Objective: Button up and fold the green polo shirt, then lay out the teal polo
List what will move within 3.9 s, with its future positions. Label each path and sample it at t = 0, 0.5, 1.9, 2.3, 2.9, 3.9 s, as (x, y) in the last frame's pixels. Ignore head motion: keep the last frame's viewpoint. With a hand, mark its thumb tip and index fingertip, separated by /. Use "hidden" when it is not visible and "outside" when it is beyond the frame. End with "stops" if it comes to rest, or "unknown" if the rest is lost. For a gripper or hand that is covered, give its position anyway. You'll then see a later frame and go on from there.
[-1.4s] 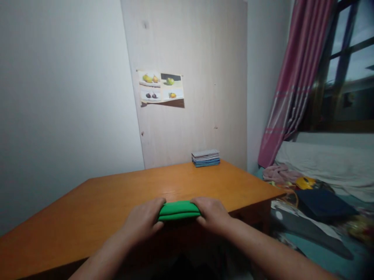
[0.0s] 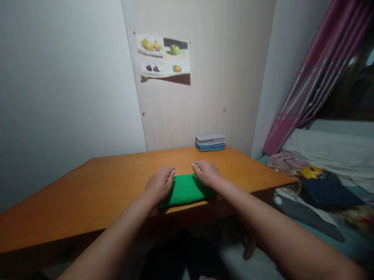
green polo shirt: (185, 191) (186, 191) (184, 190) (186, 190) (177, 193) (189, 173)
left hand: (175, 172)/(176, 172) (184, 184)/(179, 177) (168, 182)/(165, 186) unknown
right hand: (192, 165)/(193, 170) (183, 182)/(188, 177) (199, 179)/(200, 175) (200, 165)/(202, 171) (186, 178)/(188, 184) (188, 176)/(188, 178)

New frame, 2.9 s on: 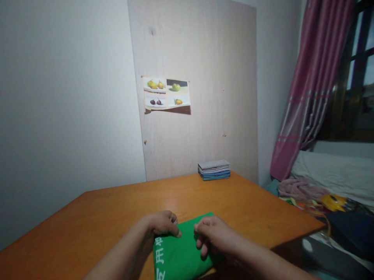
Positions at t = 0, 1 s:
green polo shirt: (182, 250) (195, 217)
left hand: (180, 240)/(175, 233) (198, 236)/(196, 235)
right hand: (193, 226)/(196, 236) (195, 221)/(194, 224)

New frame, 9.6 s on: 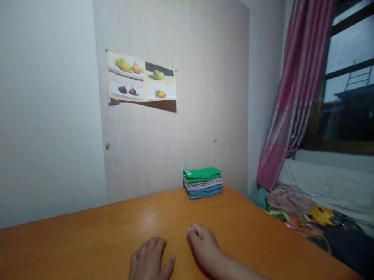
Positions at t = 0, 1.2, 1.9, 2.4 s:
left hand: (169, 258)/(168, 248) outside outside outside
right hand: (190, 228)/(192, 242) (187, 241)/(190, 250) (187, 240)/(192, 250) (188, 238)/(191, 249)

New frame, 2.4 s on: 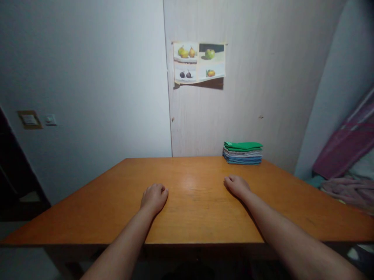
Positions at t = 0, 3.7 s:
gray and white striped shirt: (244, 152) (155, 170)
left hand: (166, 190)/(164, 194) (138, 167)/(138, 172)
right hand: (226, 178)/(227, 185) (160, 159)/(163, 161)

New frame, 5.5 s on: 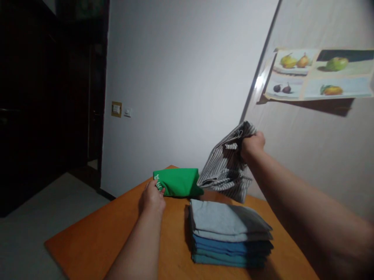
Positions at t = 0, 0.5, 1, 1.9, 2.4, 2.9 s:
green polo shirt: hidden (167, 177) (176, 176) (181, 177) (165, 167) (181, 187)
gray and white striped shirt: (228, 166) (224, 175) (217, 194) stops

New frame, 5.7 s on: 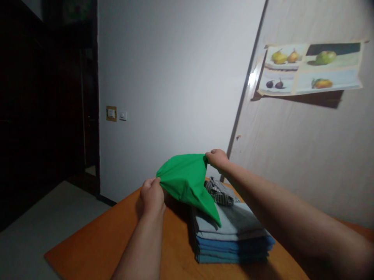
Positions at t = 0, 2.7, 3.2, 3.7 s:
green polo shirt: (186, 180) (180, 176) (177, 176) (173, 180)
gray and white striped shirt: (221, 192) (215, 192) (212, 183) (208, 171)
left hand: (162, 178)/(162, 179) (178, 187)/(172, 183) (182, 186)/(179, 186) (185, 180)/(185, 184)
right hand: (204, 155)/(206, 160) (215, 172)/(216, 170) unknown

